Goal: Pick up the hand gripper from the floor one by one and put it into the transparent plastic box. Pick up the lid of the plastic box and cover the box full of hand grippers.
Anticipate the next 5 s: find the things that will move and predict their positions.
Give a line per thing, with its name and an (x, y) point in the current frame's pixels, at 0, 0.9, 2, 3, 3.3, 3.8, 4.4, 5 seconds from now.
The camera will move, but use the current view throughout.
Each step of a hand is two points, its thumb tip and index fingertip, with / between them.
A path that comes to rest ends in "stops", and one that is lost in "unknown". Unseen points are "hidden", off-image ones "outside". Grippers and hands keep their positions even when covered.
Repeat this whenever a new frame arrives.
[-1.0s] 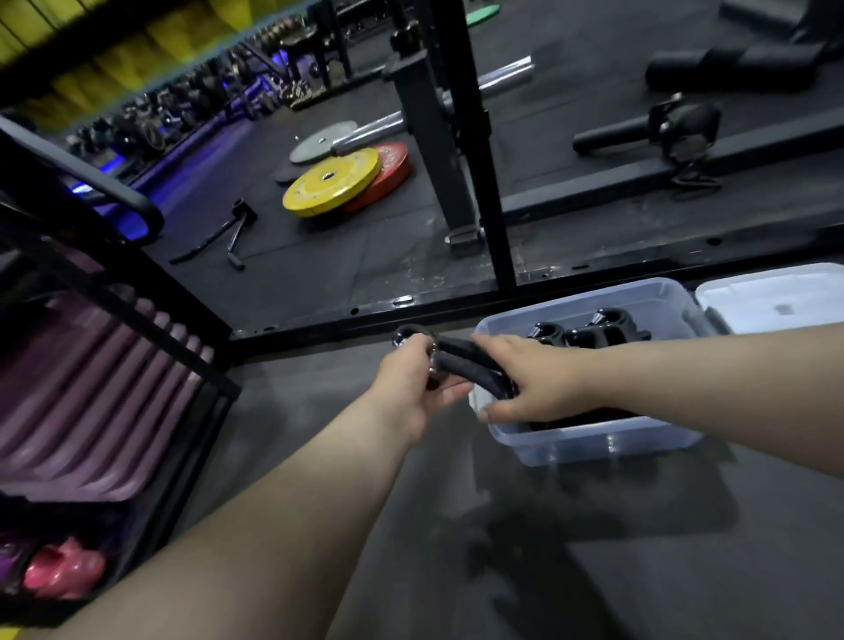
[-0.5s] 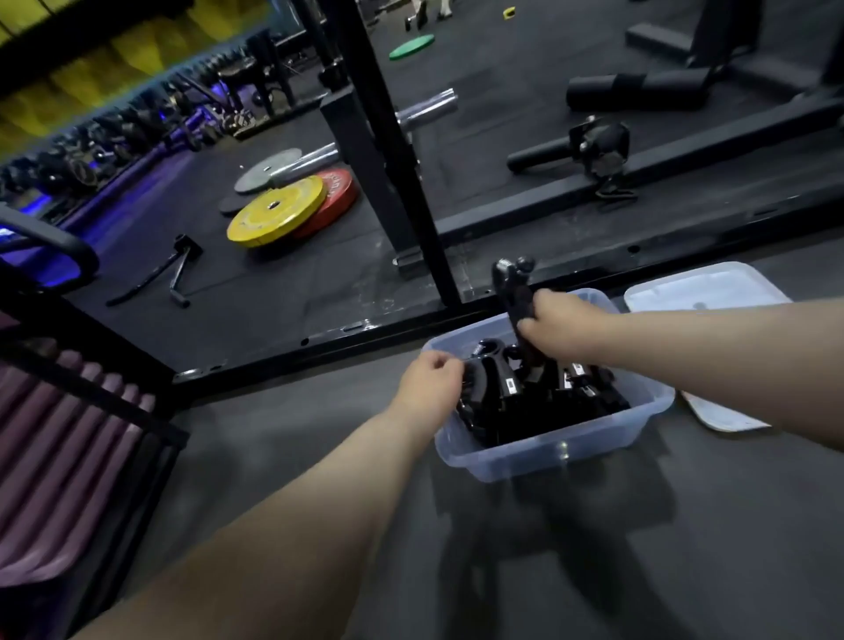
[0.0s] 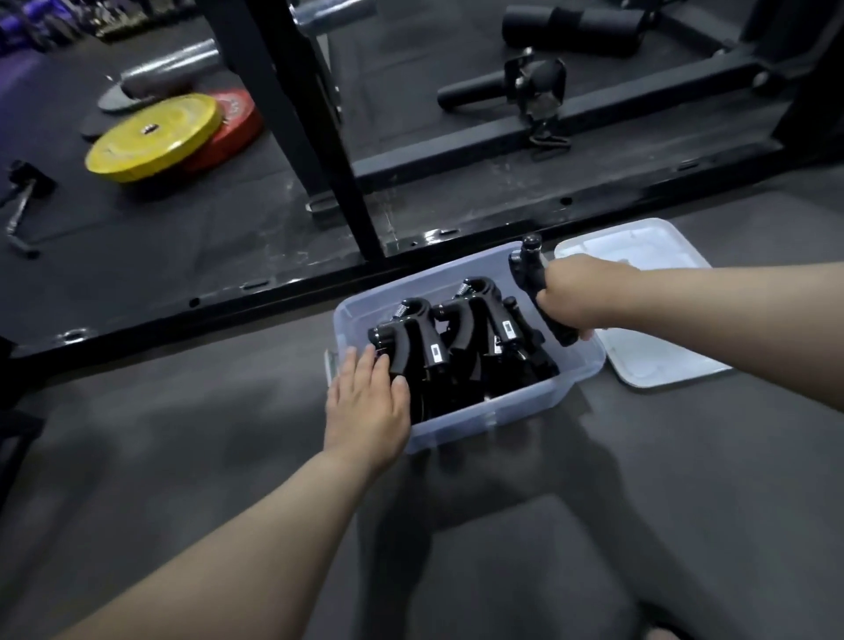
black hand gripper: (543, 289) (536, 323) (535, 326) (535, 326) (535, 326) (535, 326) (535, 326) hidden
white plastic box lid: (648, 302) (648, 302) (648, 302) (639, 280) (662, 247) (561, 77) hidden (19, 347)
left hand: (397, 375)/(381, 349) (398, 377)/(377, 346) (384, 374)/(371, 344) (386, 378)/(372, 354) (388, 375)/(371, 349) (363, 374)/(341, 343) outside (177, 310)/(193, 339)
right hand: (558, 294)/(569, 321) (524, 329)/(534, 342) (630, 358)/(619, 345) (633, 371)/(628, 368) (647, 309)/(647, 313) (607, 144)/(600, 114) outside (489, 133)/(512, 186)

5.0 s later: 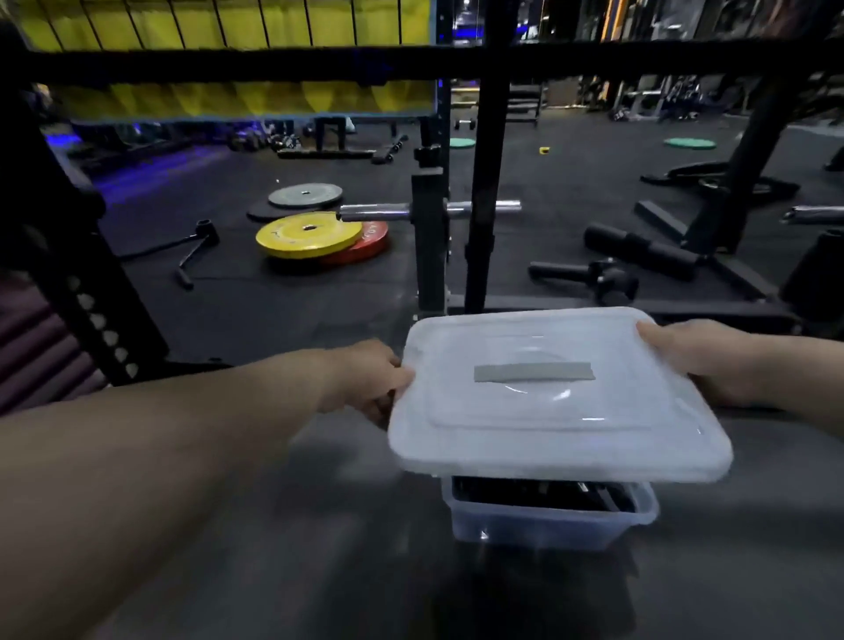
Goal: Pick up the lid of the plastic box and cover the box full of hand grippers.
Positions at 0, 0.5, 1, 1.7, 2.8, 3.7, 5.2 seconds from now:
white plastic box lid: (547, 389) (549, 441) (546, 452) (543, 447) (549, 444) (541, 446) (537, 446)
left hand: (412, 375)/(408, 395) (448, 444)/(453, 445) (460, 443)/(454, 435) (459, 441)/(439, 446) (521, 442)/(495, 408) (598, 452)/(583, 415) (607, 454)/(596, 419)
right hand: (628, 333)/(631, 364) (625, 425)/(634, 426) (613, 420)/(618, 421) (499, 444)/(501, 408) (532, 445)/(525, 411) (599, 432)/(599, 404) (610, 437)/(617, 409)

